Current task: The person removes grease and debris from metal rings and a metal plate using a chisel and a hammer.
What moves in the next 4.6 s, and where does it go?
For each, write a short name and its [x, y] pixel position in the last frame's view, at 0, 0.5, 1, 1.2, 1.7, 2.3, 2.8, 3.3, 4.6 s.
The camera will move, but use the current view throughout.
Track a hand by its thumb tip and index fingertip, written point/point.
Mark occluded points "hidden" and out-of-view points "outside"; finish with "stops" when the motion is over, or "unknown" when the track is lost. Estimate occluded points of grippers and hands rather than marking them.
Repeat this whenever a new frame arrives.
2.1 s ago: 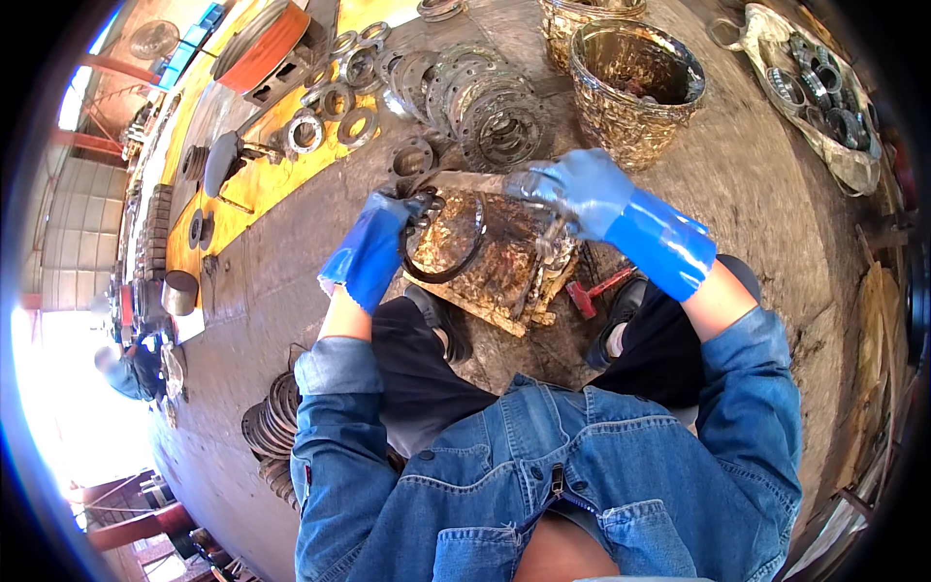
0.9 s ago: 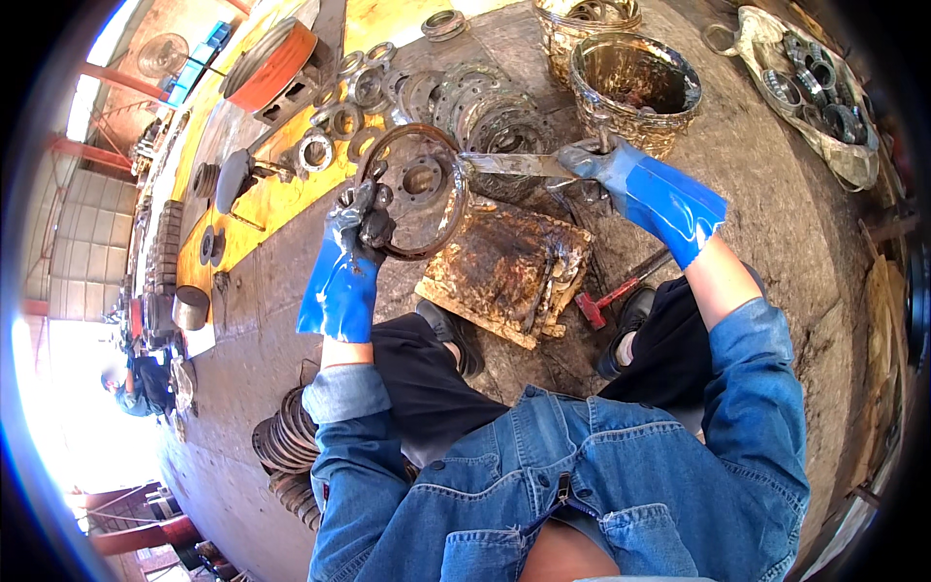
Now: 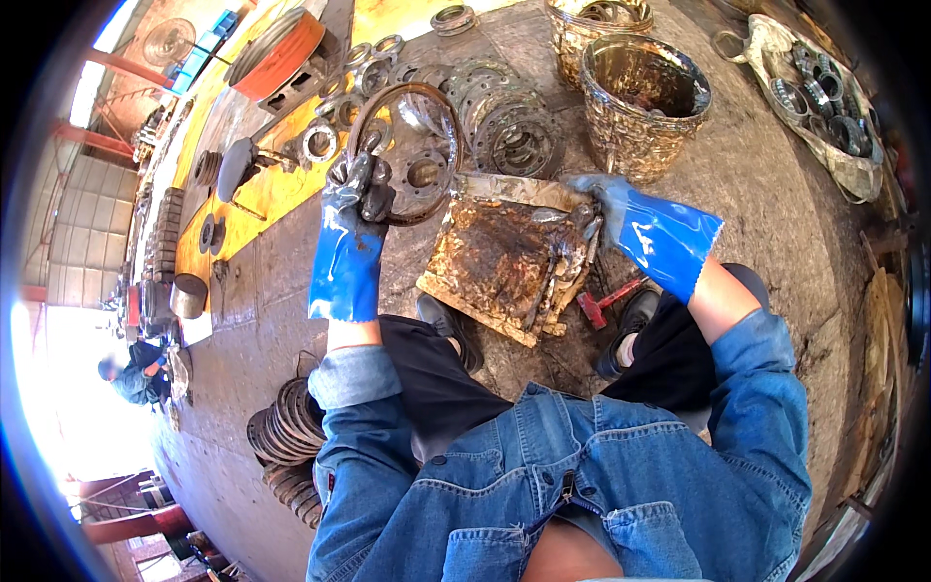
large greasy metal ring: [406, 154] [405, 139] [397, 159] [406, 164] [422, 178] [434, 181] [423, 170] [421, 174] [523, 194]
flat metal scraper blade: [521, 191] [505, 221] [599, 139] [662, 97] [544, 153] [510, 178] [487, 233] [656, 104] [536, 205]
left hand: [362, 161]/[366, 163] [363, 147]/[372, 157] [364, 151]/[372, 146] [376, 150]/[386, 143] [383, 168]/[390, 161] [392, 176]/[398, 166] [395, 161]/[397, 151] [387, 163]/[395, 153] [456, 176]/[454, 159]
right hand: [575, 183]/[558, 182] [552, 219]/[567, 229] [647, 160]/[644, 171] [668, 122]/[670, 124] [598, 185]/[591, 160] [552, 186]/[545, 180] [551, 232]/[551, 241] [660, 127]/[669, 123] [585, 196]/[570, 196]

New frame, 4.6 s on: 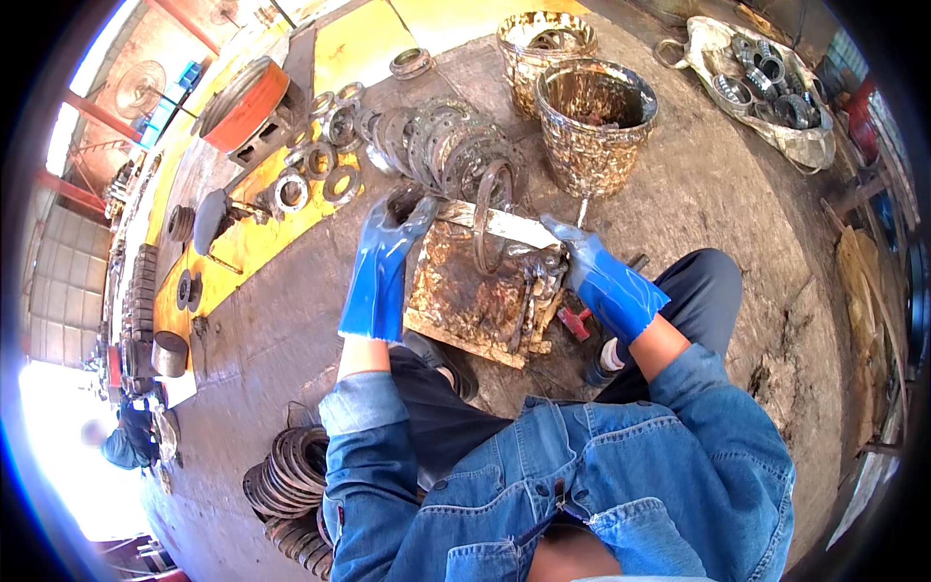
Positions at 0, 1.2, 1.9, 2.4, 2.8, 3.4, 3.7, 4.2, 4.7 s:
large greasy metal ring: [493, 217] [417, 247] [419, 246] [394, 225] [386, 219] [383, 207] [391, 214] [416, 217] [413, 208]
flat metal scraper blade: [506, 226] [473, 209] [471, 200] [498, 201] [497, 221] [477, 260] [499, 230] [497, 207] [460, 276]
left hand: [430, 205]/[426, 190] [384, 223]/[390, 227] [380, 217]/[388, 225] [342, 206]/[361, 211] [329, 201]/[353, 205] [333, 200]/[356, 189] [342, 203]/[362, 194] [368, 201]/[384, 194] [361, 199]/[375, 192]
right hand: [551, 210]/[537, 213] [536, 246]/[521, 213] [536, 241]/[523, 211] [550, 187]/[542, 188] [541, 209]/[530, 204] [524, 251]/[539, 262] [545, 227]/[529, 231] [545, 208]/[537, 208] [514, 275]/[508, 282]

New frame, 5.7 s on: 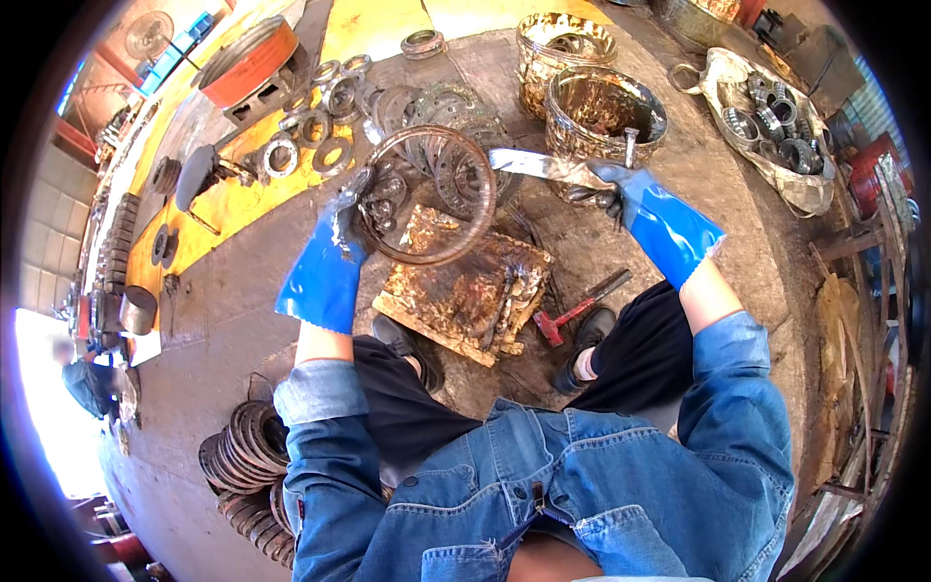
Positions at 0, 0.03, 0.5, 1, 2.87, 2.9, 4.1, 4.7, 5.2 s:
large greasy metal ring: [428, 195] [428, 195] [448, 201] [494, 172] [392, 152] [392, 153] [402, 185] [402, 208] [411, 226]
flat metal scraper blade: [548, 169] [547, 171] [474, 180] [503, 177] [470, 207] [469, 207] [482, 196] [488, 200] [486, 203]
left hand: [366, 170]/[382, 171] [362, 170]/[381, 169] [400, 195]/[408, 196] [472, 204]/[474, 188] [381, 173]/[374, 168] [384, 171]/[377, 167] [374, 185]/[372, 180] [357, 204]/[360, 199] [354, 218]/[363, 213]
right hand: [601, 166]/[588, 163] [597, 165]/[583, 161] [546, 176]/[517, 188] [549, 177]/[528, 177] [495, 244]/[488, 232] [496, 243]/[489, 230] [527, 239]/[509, 205] [551, 241]/[522, 208] [560, 240]/[539, 211]

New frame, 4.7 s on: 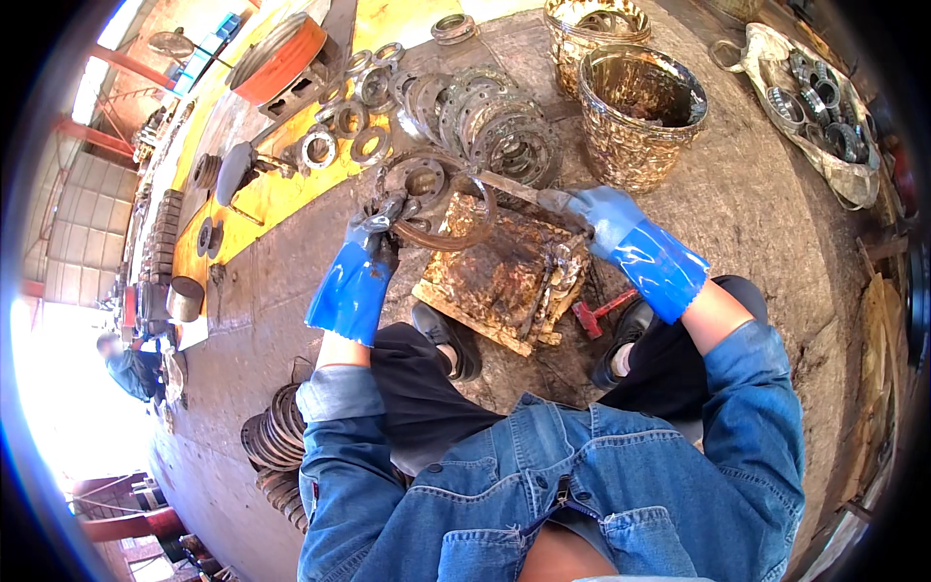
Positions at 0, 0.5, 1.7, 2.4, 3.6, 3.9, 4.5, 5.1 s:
large greasy metal ring: [435, 201] [444, 218] [451, 279] [488, 206] [472, 192] [464, 183] [467, 184] [456, 187]
flat metal scraper blade: [521, 191] [520, 193] [505, 218] [629, 117] [478, 218] [462, 206] [484, 181] [515, 138]
left hand: [389, 199]/[393, 192] [385, 213]/[396, 207] [385, 256]/[402, 245] [468, 209]/[472, 194] [432, 215]/[433, 201] [429, 198]/[434, 179] [440, 196]/[442, 191] [428, 210]/[431, 203]
right hand: [587, 233]/[556, 199] [598, 232]/[576, 201] [591, 227]/[552, 215] [659, 134]/[640, 137] [571, 273]/[538, 235] [546, 278]/[525, 232] [544, 236]/[530, 199] [570, 163]/[568, 157]

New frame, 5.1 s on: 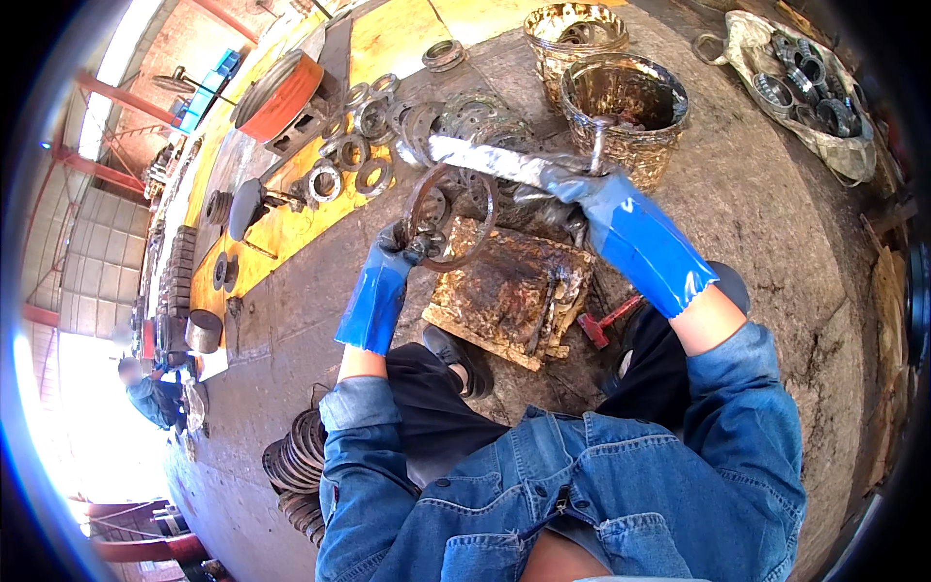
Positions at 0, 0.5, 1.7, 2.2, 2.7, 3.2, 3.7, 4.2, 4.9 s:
large greasy metal ring: [449, 212] [437, 199] [425, 211] [436, 215] [432, 200] [440, 222] [412, 224] [445, 228] [514, 156]
flat metal scraper blade: [495, 162] [525, 167] [496, 177] [525, 184] [496, 240] [501, 201] [548, 137] [646, 153] [541, 130]
left hand: [425, 237]/[428, 230] [411, 229]/[410, 217] [384, 233]/[390, 224] [409, 235]/[412, 225] [411, 232]/[410, 215] [414, 243]/[415, 227] [407, 235]/[408, 231] [424, 243]/[421, 226] [464, 221]/[455, 204]
right hand: [548, 179]/[547, 173] [565, 167]/[555, 170] [575, 224]/[563, 204] [562, 224]/[546, 194] [552, 266]/[541, 240] [574, 218]/[553, 204] [593, 168]/[588, 157] [681, 181]/[666, 181] [597, 136]/[589, 144]

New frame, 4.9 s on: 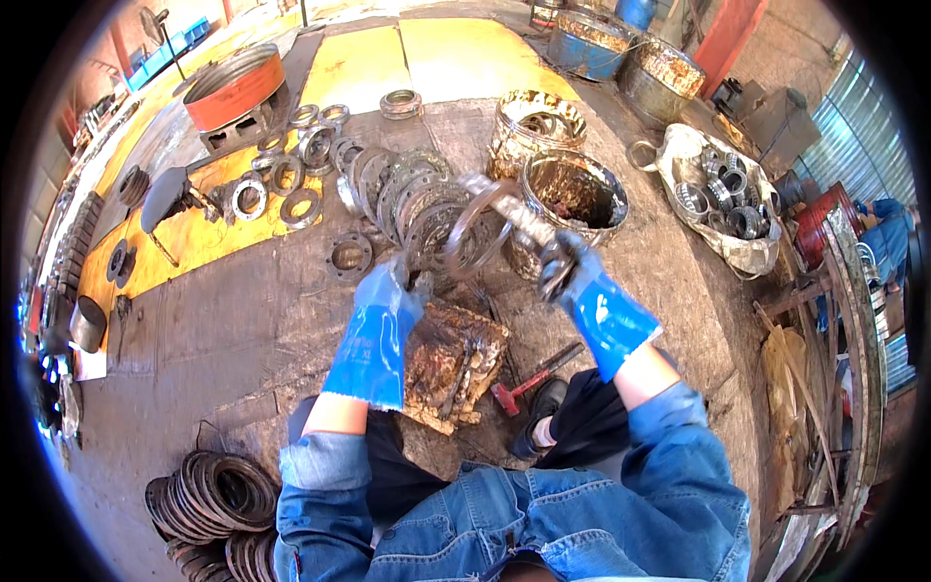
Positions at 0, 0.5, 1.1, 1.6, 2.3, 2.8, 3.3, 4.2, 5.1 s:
large greasy metal ring: [482, 230] [523, 99] hidden hidden hidden hidden hidden hidden hidden
flat metal scraper blade: [514, 212] [555, 57] [439, 331] [413, 316] [389, 326] [403, 313] [407, 330] [421, 318] [467, 374]
red-handled hammer: [529, 383] [529, 383] [529, 383] [529, 383] [518, 385] [566, 303] stops
grease-covered square work block: [444, 364] [444, 364] [444, 364] [444, 364] [444, 364] [444, 364] [425, 353] [431, 348] [431, 348]
left hand: [425, 283]/[417, 263] [406, 290]/[392, 273] [446, 341]/[439, 322] [389, 342]/[386, 335] [361, 354]/[359, 334] [373, 343]/[373, 324] [372, 360]/[375, 342] [386, 343]/[382, 333] [432, 370]/[425, 357]
right hand: [562, 230]/[554, 236] [578, 76]/[569, 76] [464, 332]/[458, 324] [520, 320]/[518, 306] [518, 391]/[518, 390] [563, 316]/[560, 294] [495, 345]/[507, 333] [454, 331]/[440, 285] [478, 386]/[480, 380]

